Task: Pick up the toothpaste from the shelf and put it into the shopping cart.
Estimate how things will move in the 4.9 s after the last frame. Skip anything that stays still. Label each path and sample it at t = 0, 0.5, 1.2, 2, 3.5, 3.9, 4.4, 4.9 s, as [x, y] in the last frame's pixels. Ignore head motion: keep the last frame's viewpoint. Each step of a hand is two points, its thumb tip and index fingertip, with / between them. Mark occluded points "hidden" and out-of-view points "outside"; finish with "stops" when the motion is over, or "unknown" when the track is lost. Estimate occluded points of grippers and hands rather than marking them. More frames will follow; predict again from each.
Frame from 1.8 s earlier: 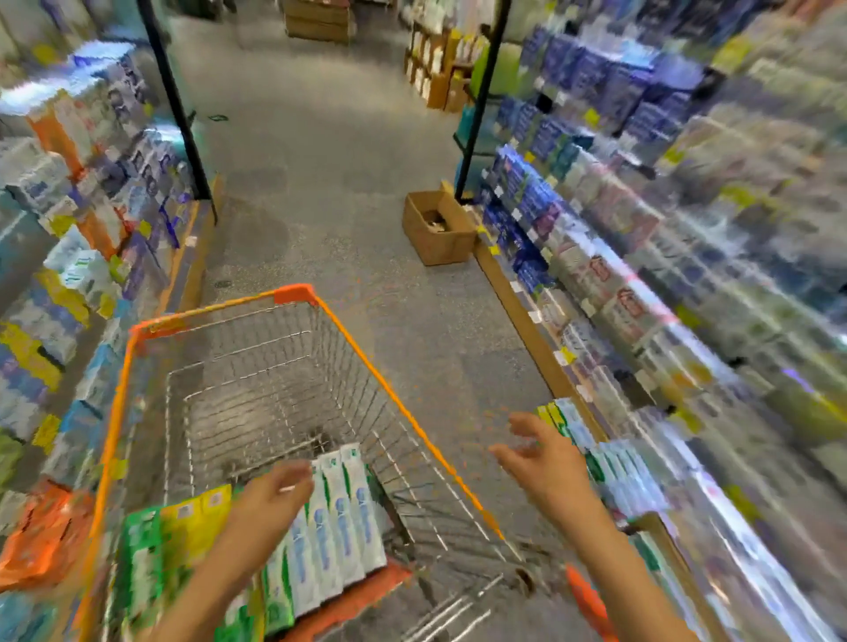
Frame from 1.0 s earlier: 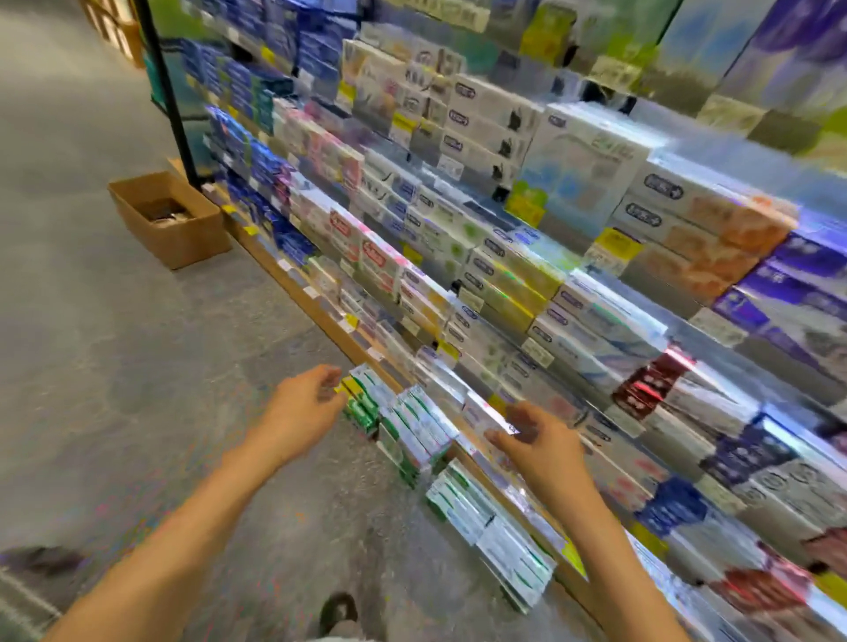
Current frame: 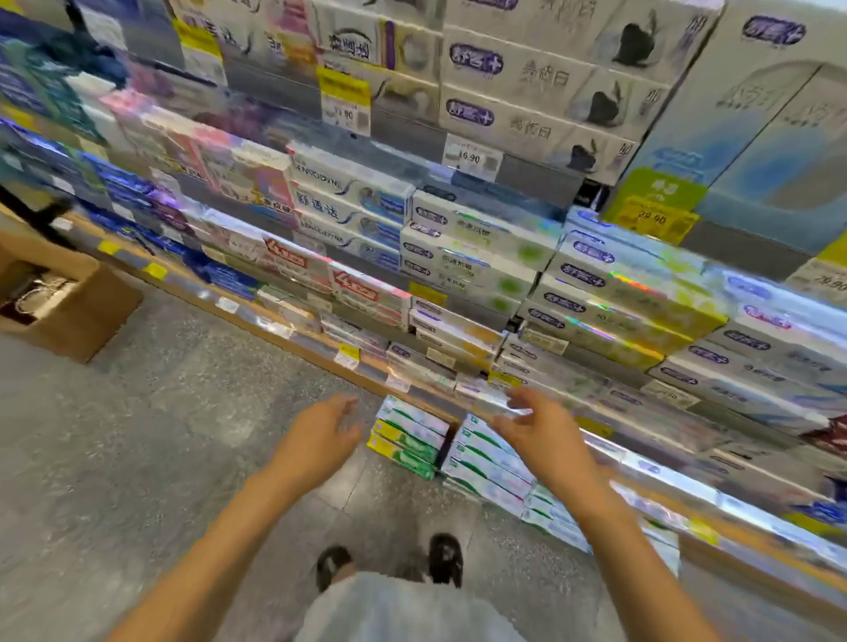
green and yellow toothpaste box: [405, 441] [405, 441] [402, 439] [401, 423] hidden hidden hidden hidden
green and yellow toothpaste box: [400, 457] [400, 457] [396, 454] [394, 438] hidden hidden hidden hidden
left hand: [360, 420]/[358, 394] [345, 414]/[354, 393] [386, 458]/[397, 427] [365, 446]/[372, 419] unknown
right hand: [489, 413]/[503, 386] [404, 428]/[418, 411] [400, 466]/[413, 439] [400, 439]/[409, 412] unknown

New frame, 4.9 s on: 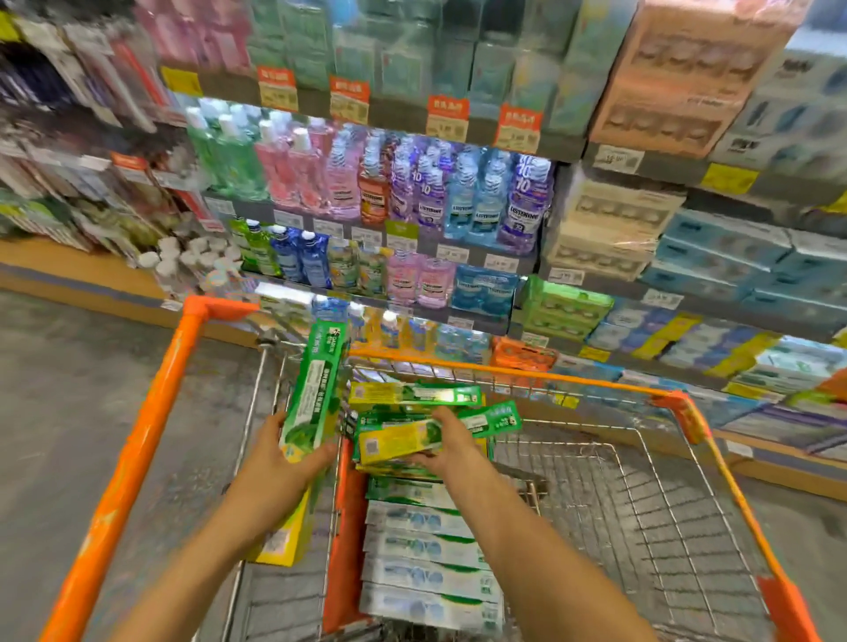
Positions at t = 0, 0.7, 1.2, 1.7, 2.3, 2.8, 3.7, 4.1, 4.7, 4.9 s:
green and yellow toothpaste box: [303, 437] [310, 423] [387, 366] [426, 416] [418, 442] [414, 432] [426, 428] hidden hidden hidden
green and yellow toothpaste box: [437, 432] [415, 414] [422, 412] [422, 412] [422, 412] [422, 412] [422, 412] [422, 412] hidden hidden
left hand: [340, 443]/[313, 412] [334, 430]/[303, 396] [398, 396]/[388, 348] [400, 410]/[406, 371] [379, 397]/[380, 363] [371, 401]/[374, 367] [397, 331]/[401, 297] [361, 307]/[365, 262] unknown
right hand: [428, 408]/[426, 420] [385, 414]/[396, 413] [379, 331]/[384, 346] [419, 400]/[422, 412] [422, 424]/[428, 448] [409, 423]/[414, 440] [451, 331]/[469, 310] [414, 304]/[435, 269] unknown

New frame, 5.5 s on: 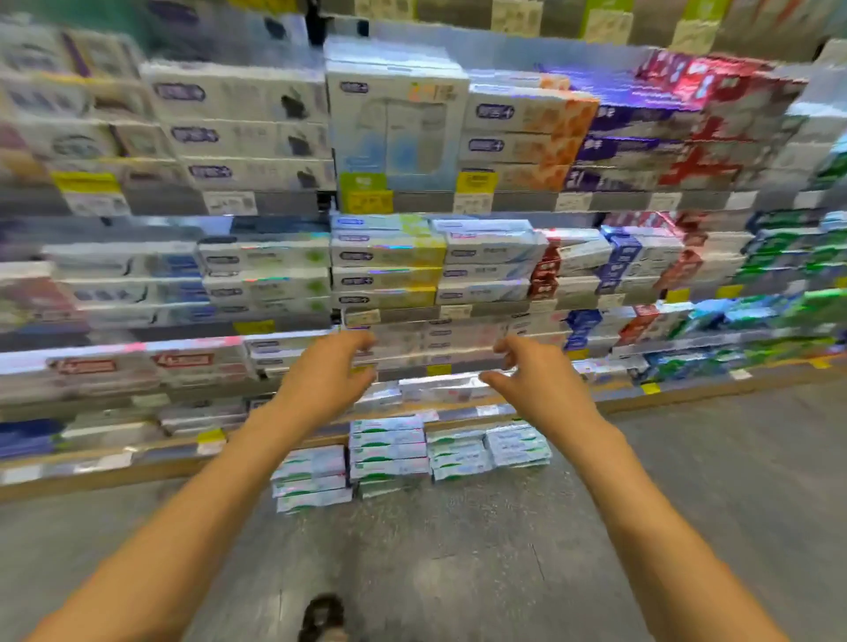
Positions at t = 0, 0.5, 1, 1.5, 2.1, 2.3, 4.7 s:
white and blue Darlie toothpaste box: [312, 454] [312, 454] [312, 454] [312, 454] [312, 454] [305, 461] outside
white and blue Darlie toothpaste box: [310, 469] [310, 469] [310, 469] [310, 469] [301, 476] [271, 496] hidden
left hand: [375, 363]/[377, 331] [233, 404]/[237, 384] [260, 457]/[259, 441] [288, 476]/[286, 447] [303, 482]/[298, 464] [294, 483]/[294, 478] outside
right hand: [479, 368]/[493, 344] [328, 393]/[340, 374] [305, 433]/[312, 425] [310, 462]/[308, 452] [309, 477]/[304, 463] [288, 480]/[277, 473] unknown

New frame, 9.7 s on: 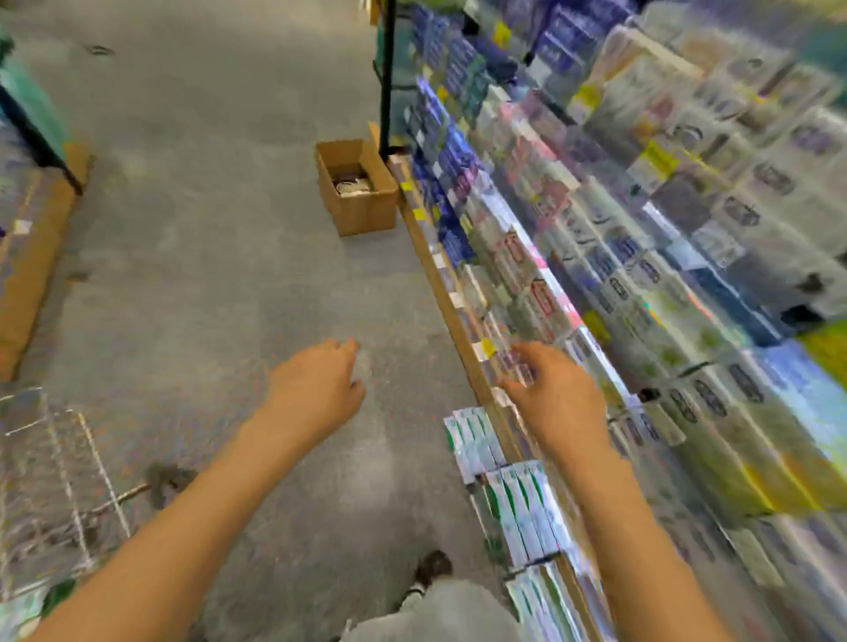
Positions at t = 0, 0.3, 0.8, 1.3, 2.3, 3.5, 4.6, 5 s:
white and blue Darlie toothpaste box: [459, 449] [459, 449] [459, 449] [457, 443] [428, 411] [421, 328] hidden hidden
white and blue Darlie toothpaste box: [470, 445] [470, 445] [470, 445] [470, 445] [470, 445] [442, 330] outside outside
left hand: [363, 372]/[358, 334] [458, 360]/[457, 337] [444, 405]/[445, 392] [437, 407]/[437, 398] [437, 396]/[434, 400] [430, 309]/[425, 307] unknown
right hand: [496, 375]/[510, 343] [572, 384]/[588, 368] [487, 415]/[498, 412] [456, 447]/[462, 445] [437, 413]/[438, 410] [430, 305]/[431, 291] unknown

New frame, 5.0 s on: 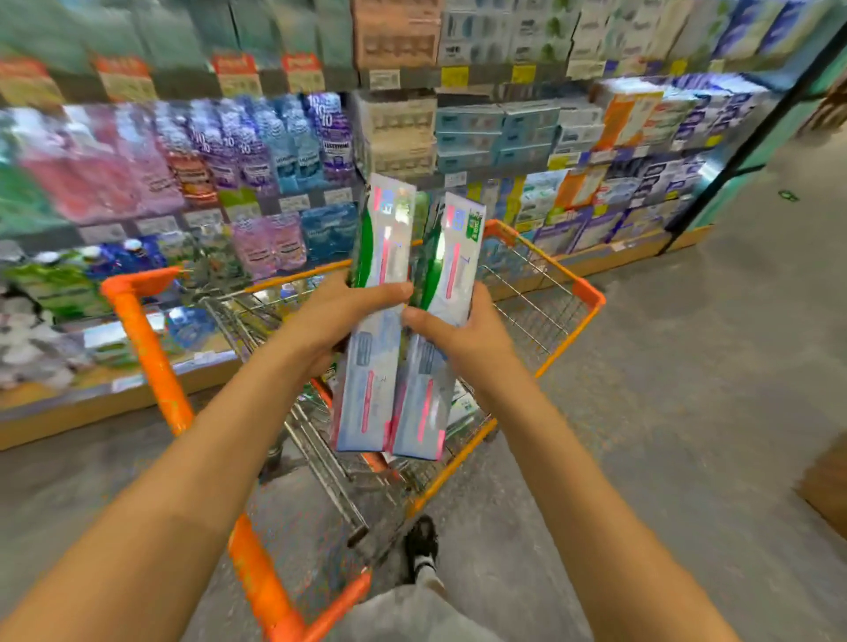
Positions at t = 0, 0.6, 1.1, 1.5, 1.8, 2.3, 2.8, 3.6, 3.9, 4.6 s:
white and blue Darlie toothpaste box: [375, 315] [375, 260] [341, 294] [365, 295] [401, 290] [429, 375] [417, 400] [417, 426] [417, 426] hidden
white and blue Darlie toothpaste box: [438, 328] [427, 382] [405, 399] [408, 386] [409, 386] [409, 386] [409, 386] [409, 386] [409, 386] hidden
left hand: [411, 292]/[407, 278] [400, 252]/[368, 258] [355, 283]/[336, 285] [381, 286]/[363, 290] [419, 294]/[402, 283] [398, 308]/[373, 309] [389, 314]/[372, 317] [433, 362]/[415, 323] [556, 491]/[557, 437] outside
right hand: [407, 314]/[436, 277] [410, 355]/[445, 378] [390, 378]/[413, 400] [407, 364]/[408, 374] [376, 265]/[383, 276] [426, 355]/[443, 375] [416, 382]/[439, 404] [492, 367]/[509, 352] [684, 635]/[724, 623] outside

